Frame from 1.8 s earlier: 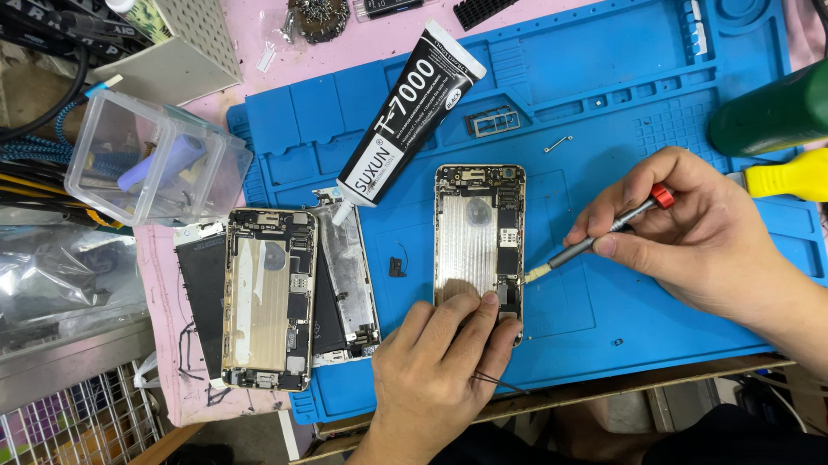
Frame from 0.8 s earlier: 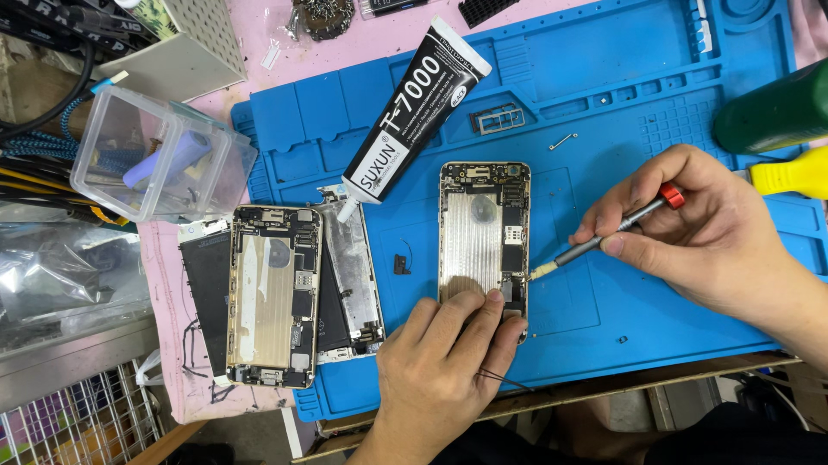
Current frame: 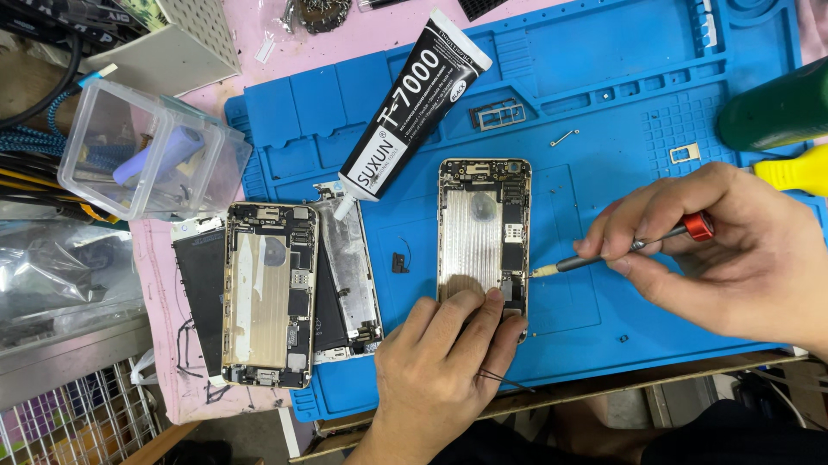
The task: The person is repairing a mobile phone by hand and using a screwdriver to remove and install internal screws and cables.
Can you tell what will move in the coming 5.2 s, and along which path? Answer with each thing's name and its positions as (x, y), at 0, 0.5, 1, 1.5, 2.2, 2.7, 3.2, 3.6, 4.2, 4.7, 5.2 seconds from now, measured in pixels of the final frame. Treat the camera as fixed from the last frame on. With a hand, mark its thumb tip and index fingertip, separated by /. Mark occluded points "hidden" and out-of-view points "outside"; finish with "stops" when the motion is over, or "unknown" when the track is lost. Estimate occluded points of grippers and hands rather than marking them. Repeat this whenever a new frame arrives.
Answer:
gray screwdriver with red cap: (618, 251) (618, 256) hidden hidden hidden hidden hidden (626, 284) (653, 295) (657, 285) (664, 328)
black tweezers: (502, 380) (502, 379) (500, 378) (501, 380) (500, 378) (501, 372) (496, 369) (503, 349) (485, 367) (486, 419) (448, 400)
left hand: (521, 320)/(497, 294) (520, 321)/(497, 292) (511, 324)/(496, 299) (518, 322)/(500, 298) (519, 325)/(503, 303) (519, 322)/(503, 305) (518, 320)/(504, 303) (521, 317)/(508, 283) (491, 321)/(492, 295) (535, 373)/(539, 355) (518, 361)/(514, 358)
right hand: (629, 266)/(652, 234) (625, 273)/(642, 239) (601, 351)/(530, 308) (597, 328)/(542, 287) (562, 319)/(556, 281) (576, 323)/(544, 285) (569, 311)/(519, 282) (599, 306)/(575, 242) (647, 313)/(619, 237) (673, 285)/(655, 219) (668, 334)/(657, 273)

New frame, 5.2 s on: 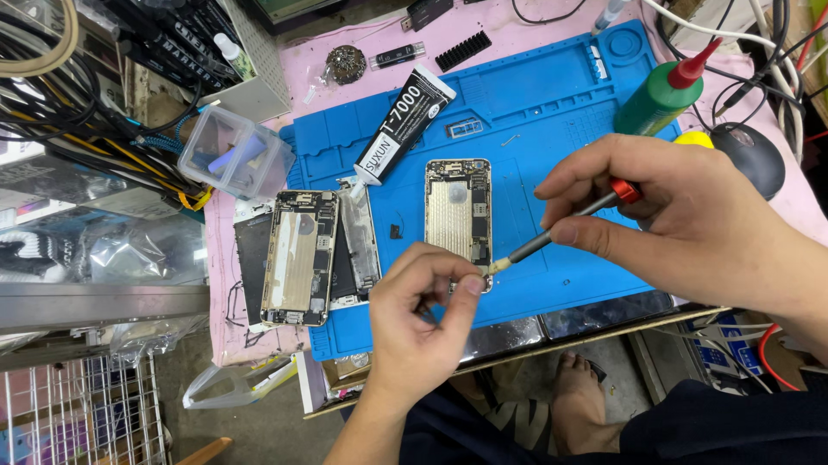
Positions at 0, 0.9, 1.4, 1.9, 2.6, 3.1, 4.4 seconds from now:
gray screwdriver with red cap: (561, 229) (569, 247) (570, 268) (568, 280) (525, 275) (525, 214) hidden
black tweezers: (428, 314) (386, 308) (394, 316) (399, 326) (384, 315) (485, 304) (486, 312)
left hand: (479, 282)/(475, 278) (453, 293)/(454, 286) (462, 307)/(460, 299) (469, 308)/(461, 300) (445, 298)/(445, 277) (482, 282)/(476, 249) (482, 277)/(475, 248)
right hand: (565, 232)/(550, 191) (585, 258)/(569, 220) (576, 280)/(568, 240) (569, 295)/(557, 260) (572, 287)/(554, 269) (520, 229)/(499, 186) (481, 231)/(470, 211)

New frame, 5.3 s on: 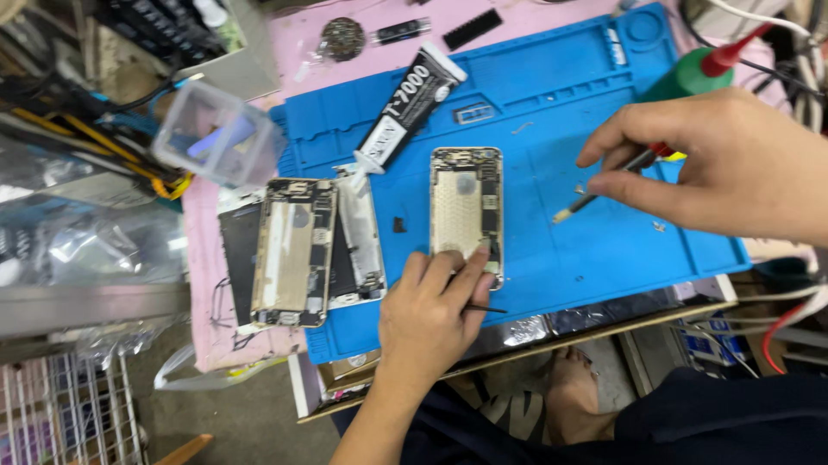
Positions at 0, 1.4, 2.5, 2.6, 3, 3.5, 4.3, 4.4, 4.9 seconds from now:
gray screwdriver with red cap: (608, 183) (630, 199) (598, 252) (600, 251) (608, 252) (614, 256) (604, 269) (580, 286) (549, 244)
black tweezers: (483, 309) hidden (453, 363) (434, 356) (431, 344) (428, 344) (431, 340) (425, 335) hidden
left hand: (488, 278)/(487, 246) (483, 275)/(485, 250) (503, 314)/(504, 301) (498, 314)/(498, 302) (501, 314)/(501, 306) (501, 309)/(503, 297) (502, 313)/(503, 305) (496, 306)/(498, 302) (469, 273)/(465, 252)
right hand: (600, 194)/(593, 161) (637, 208)/(616, 175) (597, 267)/(585, 234) (601, 265)/(590, 234) (610, 269)/(603, 239) (616, 276)/(609, 240) (623, 286)/(609, 256) (637, 306)/(609, 279) (594, 255)/(575, 233)

